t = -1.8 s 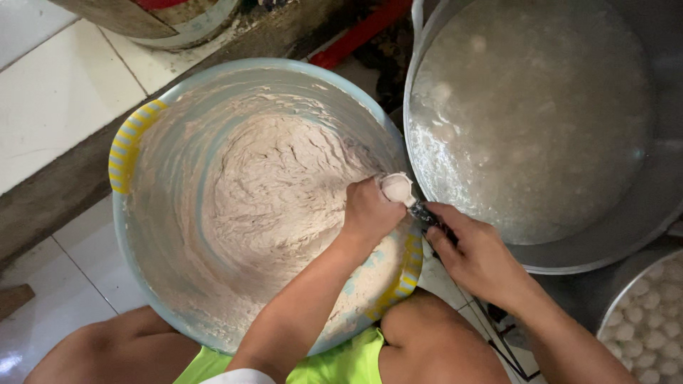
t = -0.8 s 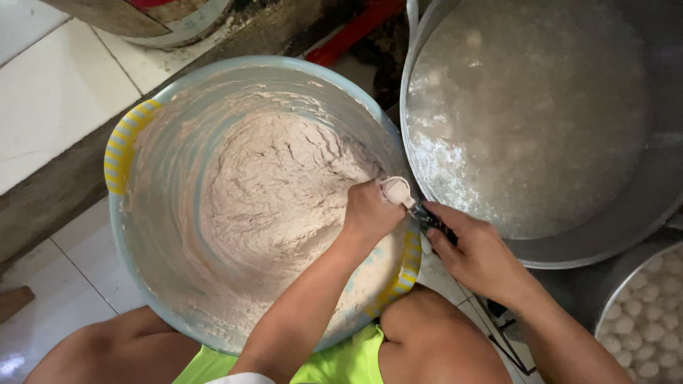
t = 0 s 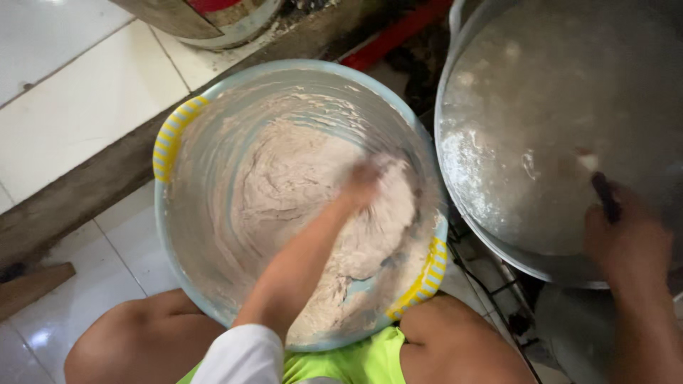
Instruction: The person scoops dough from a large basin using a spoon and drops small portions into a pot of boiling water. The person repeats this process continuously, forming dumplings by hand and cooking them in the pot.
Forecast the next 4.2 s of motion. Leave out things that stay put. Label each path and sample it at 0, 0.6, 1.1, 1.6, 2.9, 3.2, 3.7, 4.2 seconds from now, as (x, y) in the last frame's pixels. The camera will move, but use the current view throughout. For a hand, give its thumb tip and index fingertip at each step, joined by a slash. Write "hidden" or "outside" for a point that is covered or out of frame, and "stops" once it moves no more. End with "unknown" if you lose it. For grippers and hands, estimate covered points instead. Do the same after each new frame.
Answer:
small spoon with black handle: (599, 182) (593, 202) (531, 210) (443, 254) (453, 254) (505, 238) (462, 245) (452, 248)
left hand: (390, 182)/(395, 155) (269, 199)/(260, 204) (407, 238)/(400, 232) (428, 239)/(416, 224) (435, 239)/(427, 226) (416, 225)/(399, 212) (432, 234)/(426, 219) (374, 216)/(350, 215)
right hand: (599, 206)/(608, 185) (602, 231)/(609, 216) (531, 245)/(540, 219) (463, 277)/(454, 246) (470, 277)/(466, 253) (515, 269)/(513, 245) (480, 276)/(476, 248) (474, 272)/(461, 247)

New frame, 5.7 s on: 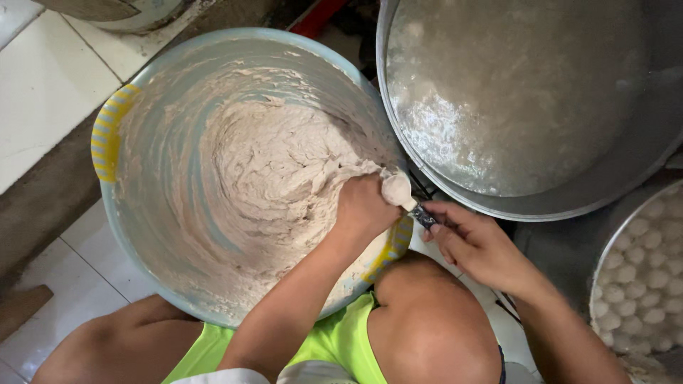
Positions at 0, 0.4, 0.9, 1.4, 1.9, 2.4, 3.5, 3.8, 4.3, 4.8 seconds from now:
small spoon with black handle: (415, 210) (499, 174) (427, 205) (468, 172) (517, 139) (438, 194) (421, 194) (409, 194) (548, 72) (541, 118)
pale pink dough mass: (286, 174) (291, 177) (288, 176) (297, 180) (288, 178) (283, 177) (283, 177) (287, 177) (308, 187) (306, 189)
left hand: (396, 196)/(388, 186) (383, 184)/(378, 176) (404, 201)/(393, 183) (347, 160)/(311, 149) (384, 186)/(383, 175) (406, 185)/(392, 183) (403, 188)/(391, 182) (380, 184)/(367, 172) (276, 117)/(269, 113) (302, 118)/(286, 104)
right hand: (437, 228)/(424, 205) (510, 202)/(511, 170) (445, 231)/(440, 201) (481, 190)/(471, 170) (526, 167)/(540, 147) (466, 220)/(457, 196) (439, 223)/(437, 192) (435, 213)/(421, 190) (523, 111)/(532, 95) (511, 135)/(523, 115)

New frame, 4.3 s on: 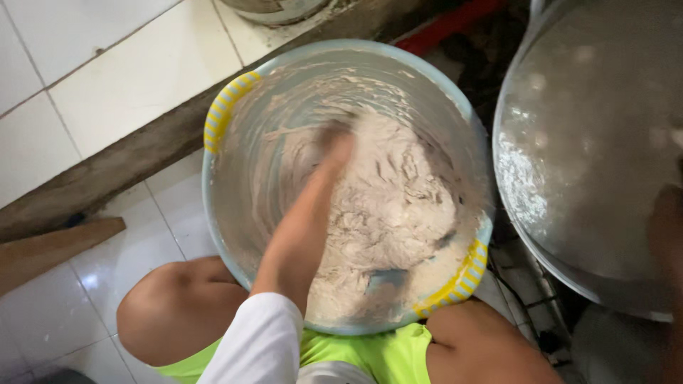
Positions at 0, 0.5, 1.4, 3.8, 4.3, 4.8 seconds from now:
small spoon with black handle: (678, 149) (656, 197) (615, 289) hidden hidden hidden
left hand: (365, 125)/(358, 119) (395, 134)/(381, 117) (369, 238)/(375, 220) (342, 112)/(338, 89) (418, 141)/(391, 85) (318, 240)/(313, 237)
right hand: (633, 182)/(648, 168) (610, 204)/(630, 186) (614, 300)/(604, 283) unknown

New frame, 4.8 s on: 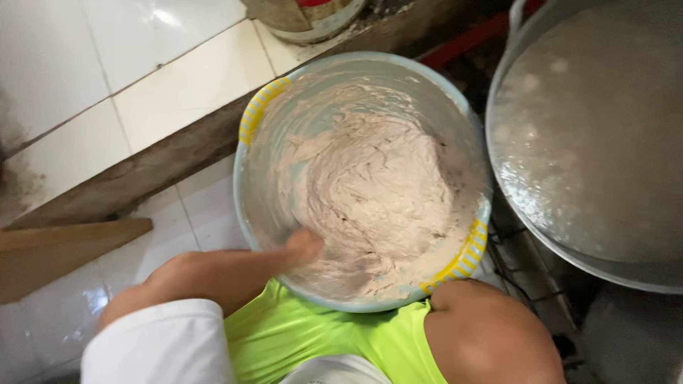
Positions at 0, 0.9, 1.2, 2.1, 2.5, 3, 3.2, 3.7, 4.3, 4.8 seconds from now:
small spoon with black handle: hidden (536, 246) (500, 240) (601, 201) (649, 206) (494, 243) (517, 241) (554, 236) (514, 229) (610, 195)
pale pink dough mass: (379, 194) (386, 177) (389, 177) (388, 184) (385, 181) (382, 179) (382, 181) (382, 178) (380, 186) (381, 195)
left hand: (333, 239)/(328, 237) (480, 224)/(466, 222) (478, 232)/(470, 220) (444, 215)/(430, 191) (476, 216)/(469, 213) (478, 231)/(475, 217) (463, 220)/(447, 203) (471, 218)/(456, 220) (397, 185)/(385, 183) (349, 162)/(337, 155)
right hand: (648, 360)/(650, 368) (553, 283)/(549, 256) (520, 272)/(520, 247) (612, 232)/(626, 214) (638, 240)/(654, 226) (513, 272)/(508, 249) (540, 272)/(534, 250) (562, 261)/(569, 244) (540, 254)/(529, 236) (631, 242)/(641, 212)

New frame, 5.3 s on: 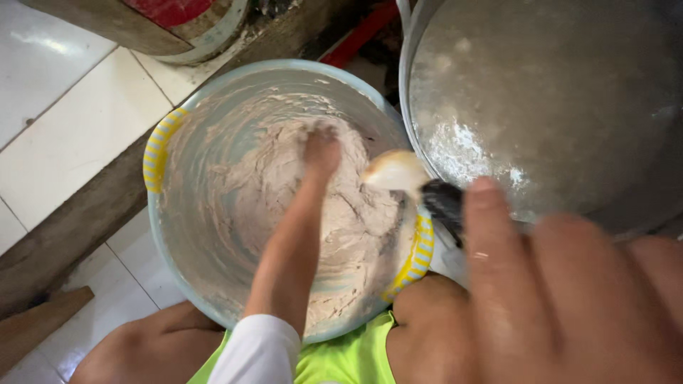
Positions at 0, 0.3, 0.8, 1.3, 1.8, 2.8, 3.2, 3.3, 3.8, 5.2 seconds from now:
small spoon with black handle: (427, 192) (534, 180) (567, 174) (478, 201) (429, 230) (566, 159) (451, 223) (441, 227) (530, 191) (560, 167)
pale pink dough mass: (329, 197) (320, 192) (328, 195) (308, 197) (314, 190) (320, 192) (315, 191) (316, 190) (320, 192) (312, 191)
left hand: (339, 127)/(333, 110) (383, 185)/(380, 165) (286, 235)/(281, 236) (410, 210)/(396, 209) (411, 225)/(406, 209) (398, 204)/(400, 193) (428, 215)/(415, 207) (426, 218)/(418, 205) (401, 207)/(385, 203) (403, 202)/(396, 195)
right hand: (471, 244)/(452, 170) (552, 207)/(552, 170) (588, 195)/(590, 179) (493, 230)/(504, 209) (454, 258)/(440, 231) (572, 194)/(592, 168) (475, 253)/(472, 227) (464, 257)/(459, 231) (544, 224)/(552, 194) (563, 203)/(577, 183)

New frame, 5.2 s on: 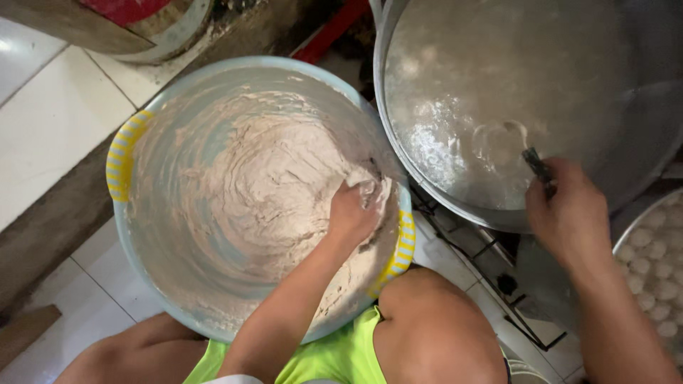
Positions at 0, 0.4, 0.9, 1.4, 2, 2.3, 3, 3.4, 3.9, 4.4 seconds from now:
small spoon with black handle: (528, 155) (421, 214) (445, 202) (520, 154) (421, 221) (437, 207) (515, 170) (433, 219) (443, 210) (499, 177)
pale pink dough mass: (290, 190) (290, 188) (305, 196) (299, 190) (287, 188) (306, 198) (304, 185) (298, 183) stops
left hand: (382, 196)/(375, 189) (403, 206)/(395, 196) (281, 195)/(271, 195) (331, 224)/(327, 208) (409, 214)/(402, 197) (314, 166)/(297, 166) (343, 244)/(339, 225) (408, 212)/(392, 205) (380, 212)/(360, 193) (392, 206)/(387, 199)
right hand: (532, 188)/(544, 169) (439, 240)/(437, 215) (473, 222)/(461, 201) (534, 181)/(543, 162) (440, 250)/(433, 222) (460, 231)/(455, 205) (525, 200)/(530, 178) (453, 248)/(449, 218) (471, 234)/(460, 208) (507, 207)/(511, 188)

